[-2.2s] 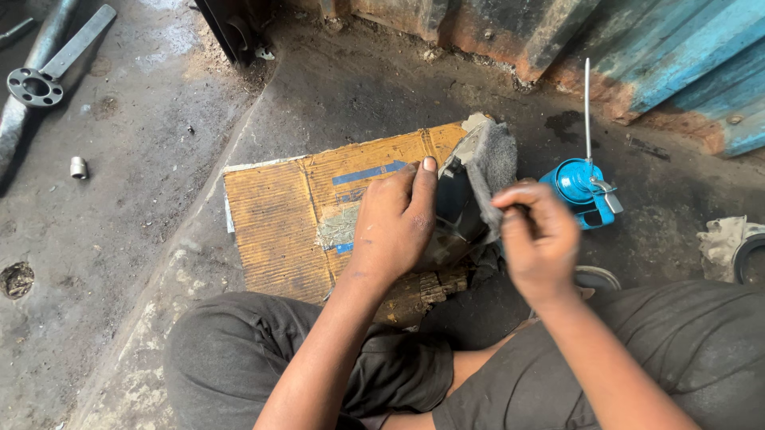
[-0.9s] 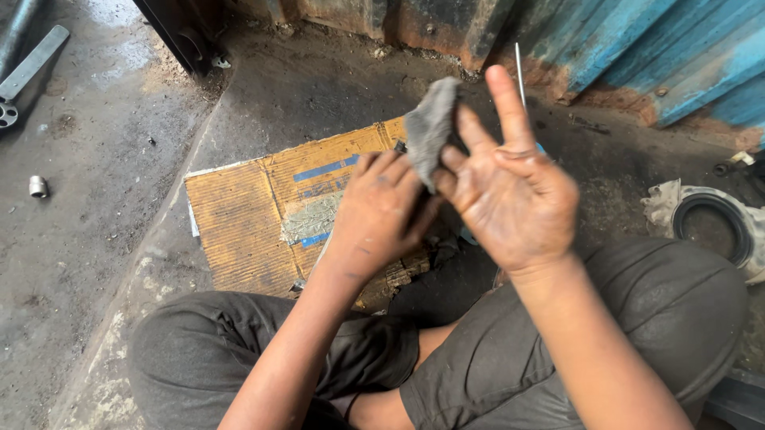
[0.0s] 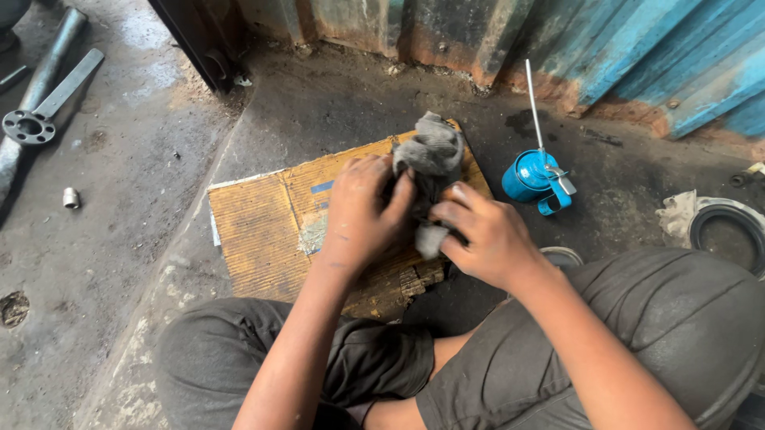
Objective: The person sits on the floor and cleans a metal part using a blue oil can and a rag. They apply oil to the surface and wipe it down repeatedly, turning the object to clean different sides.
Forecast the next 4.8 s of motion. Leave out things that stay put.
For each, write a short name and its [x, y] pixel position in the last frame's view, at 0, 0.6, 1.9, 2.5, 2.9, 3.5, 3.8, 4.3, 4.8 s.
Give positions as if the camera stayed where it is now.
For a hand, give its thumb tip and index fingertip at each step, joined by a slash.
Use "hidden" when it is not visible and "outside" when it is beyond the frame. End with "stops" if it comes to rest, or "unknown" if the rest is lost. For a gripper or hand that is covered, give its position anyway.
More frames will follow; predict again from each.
black engine fan cover: [400, 215] [407, 200] [425, 214] [429, 218] [429, 215] [424, 220] [416, 219] [414, 218] [398, 205]
grey rag: [430, 167] [498, 209] [437, 190] hidden hidden hidden hidden hidden [464, 228]
left hand: [407, 178]/[396, 172] [376, 165]/[377, 151] [418, 214]/[420, 196] [420, 213]/[425, 193] [413, 207]/[417, 187] [413, 210]/[417, 189] [405, 208]/[409, 193] [399, 204]/[404, 188] [351, 192]/[378, 175]
right hand: [447, 236]/[441, 213] [547, 159]/[569, 143] [438, 203]/[438, 191] [437, 201]/[437, 187] [447, 191]/[442, 182] [441, 193]/[438, 182] [432, 192]/[430, 183] [443, 189]/[440, 183] [478, 181]/[481, 171]

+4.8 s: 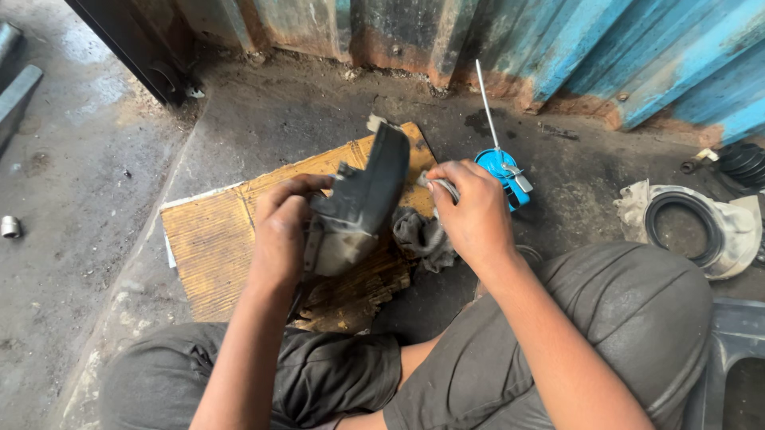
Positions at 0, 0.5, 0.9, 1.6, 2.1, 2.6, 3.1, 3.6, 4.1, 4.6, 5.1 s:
black engine fan cover: [353, 215] [333, 206] [322, 207] [279, 171] [244, 188] [255, 190] [260, 187] [261, 188] [268, 197] [272, 209] [271, 212]
grey rag: [423, 233] [414, 227] [412, 234] [344, 274] stops
blue oil can: [500, 176] [500, 176] [500, 176] [493, 182] [473, 187] [443, 196] [404, 219] [398, 222] [505, 182] [479, 193] [479, 193]
left hand: [301, 206]/[329, 186] [290, 198]/[313, 170] [281, 181]/[300, 190] [157, 205]/[189, 186] [124, 211]/[159, 188] [193, 188]/[223, 183] [208, 178]/[240, 181] [207, 181]/[241, 184] [202, 184]/[234, 180] [210, 184]/[244, 181] [213, 185]/[249, 185]
right hand: [431, 185]/[433, 175] [419, 198]/[429, 166] [417, 201]/[428, 163] [528, 161]/[531, 169] [494, 175]/[493, 175] [489, 168]/[480, 154] [437, 199]/[430, 178] [436, 195]/[435, 173] [523, 167]/[538, 162] [373, 217]/[373, 164] [292, 210]/[272, 178]

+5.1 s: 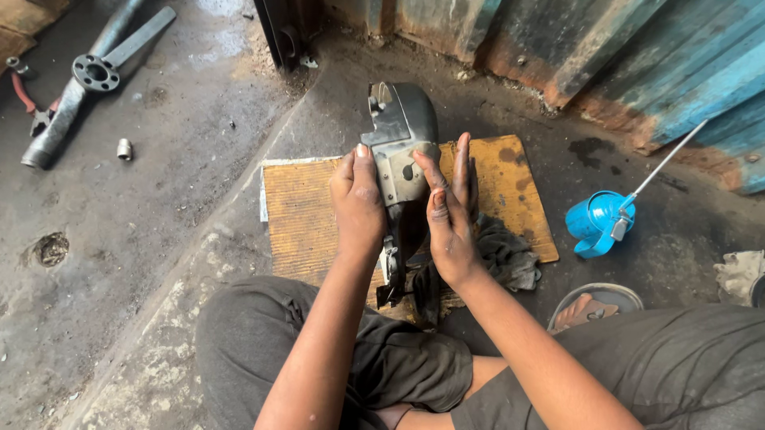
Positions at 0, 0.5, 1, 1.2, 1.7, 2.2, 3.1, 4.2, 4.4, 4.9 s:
black engine fan cover: [403, 185] [409, 188] [416, 179] [420, 182] [428, 176] [427, 182] [433, 184] [432, 212] [437, 211] [438, 209]
left hand: [362, 147]/[388, 154] [372, 154]/[393, 165] [377, 153]/[399, 163] [382, 154]/[405, 164] [399, 155]/[415, 175] [399, 157]/[414, 170] [413, 164]/[424, 183] [363, 289]/[367, 266] [388, 286]/[393, 272] [423, 312]/[420, 297]
right hand: [439, 188]/[419, 153] [416, 220]/[407, 165] [422, 231]/[412, 176] [447, 204]/[445, 152] [443, 239]/[422, 187] [463, 200]/[452, 151] [449, 255]/[430, 194] [451, 271]/[425, 228] [453, 268]/[429, 225] [459, 265]/[427, 226]

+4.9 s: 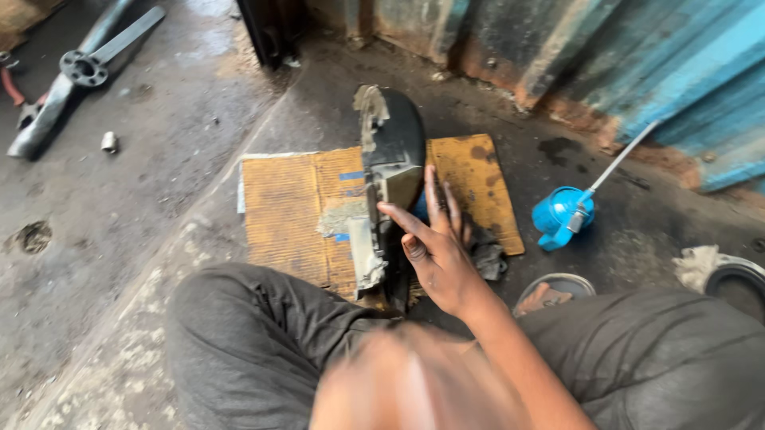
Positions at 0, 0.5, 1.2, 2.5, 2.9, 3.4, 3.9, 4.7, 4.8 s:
black engine fan cover: [388, 191] [422, 177] [361, 200] [358, 181] [358, 182] [355, 183] [357, 172] [340, 185] [343, 181]
blue oil can: [563, 214] [566, 207] [543, 199] [439, 330] [441, 311] [429, 313] [431, 300] [561, 189] [560, 192]
left hand: [363, 279]/[364, 268] [427, 208]/[411, 202] [319, 201]/[341, 198] [327, 187]/[343, 197] [326, 190]/[345, 195] [327, 190]/[346, 197] [327, 176]/[346, 185] [324, 122]/[332, 149] [334, 135]/[341, 157]
right hand: [405, 241]/[381, 208] [613, 206]/[606, 217] [558, 190]/[570, 201] [507, 314]/[497, 318] [486, 314]/[479, 316] [477, 314]/[466, 316] [492, 298]/[481, 297] [594, 187]/[582, 197] [587, 189]/[590, 206]

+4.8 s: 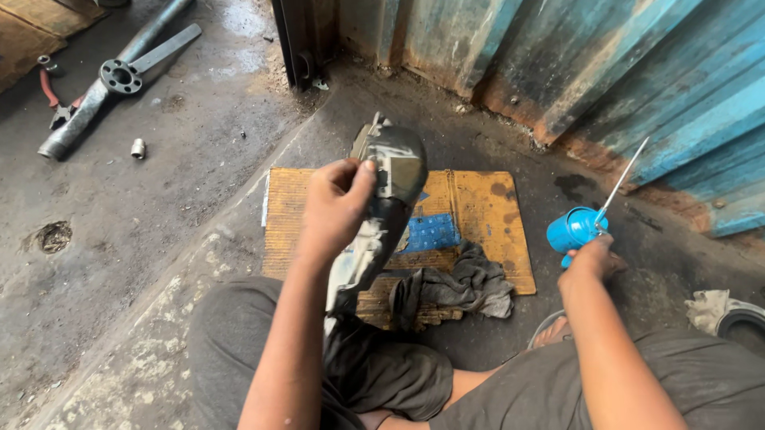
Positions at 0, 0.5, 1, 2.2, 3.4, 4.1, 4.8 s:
black engine fan cover: [377, 209] [417, 219] [421, 217] [432, 210] [435, 208] [435, 204] [373, 196]
grey rag: [460, 288] [460, 288] [460, 288] [460, 288] [460, 288] [460, 288] [494, 253]
left hand: [372, 165]/[376, 186] [419, 200]/[425, 214] [422, 205]/[429, 217] [419, 223]/[417, 222] [444, 227]/[439, 224] [427, 218]/[423, 221] [341, 170]/[349, 182]
right hand: [603, 229]/[605, 246] [437, 247]/[424, 199] [445, 253]/[435, 206] [486, 228]/[462, 200] [478, 252]/[459, 212] [471, 232]/[471, 196] [512, 211]/[522, 203]

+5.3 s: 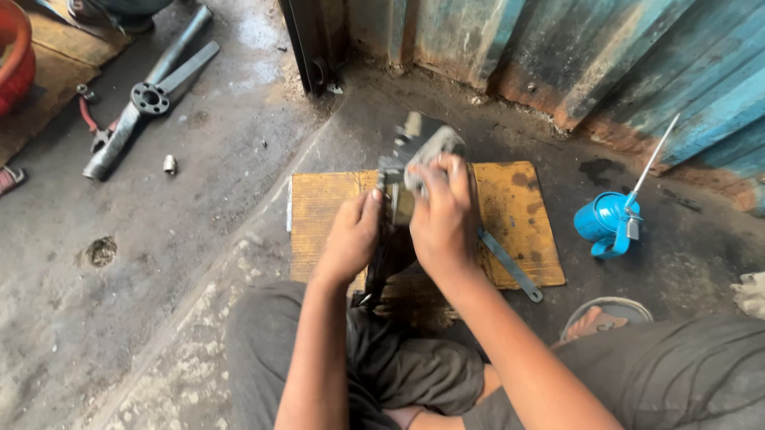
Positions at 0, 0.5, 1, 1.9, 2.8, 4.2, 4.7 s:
black engine fan cover: [397, 213] [401, 216] [418, 205] [466, 198] [407, 205] [388, 182] [378, 188]
grey rag: [430, 155] [439, 211] [474, 182] [520, 185] [453, 140] [407, 119] [370, 136]
left hand: [379, 191]/[389, 209] [385, 198]/[391, 218] [418, 207]/[409, 226] [345, 169]/[341, 160] [358, 152]/[387, 163] [400, 178]/[416, 177] [405, 196]/[421, 197]
right hand: [421, 191]/[416, 171] [436, 252]/[409, 232] [453, 198]/[444, 168] [524, 194]/[526, 169] [487, 199]/[481, 165] [436, 184]/[430, 169] [400, 192]/[383, 166]

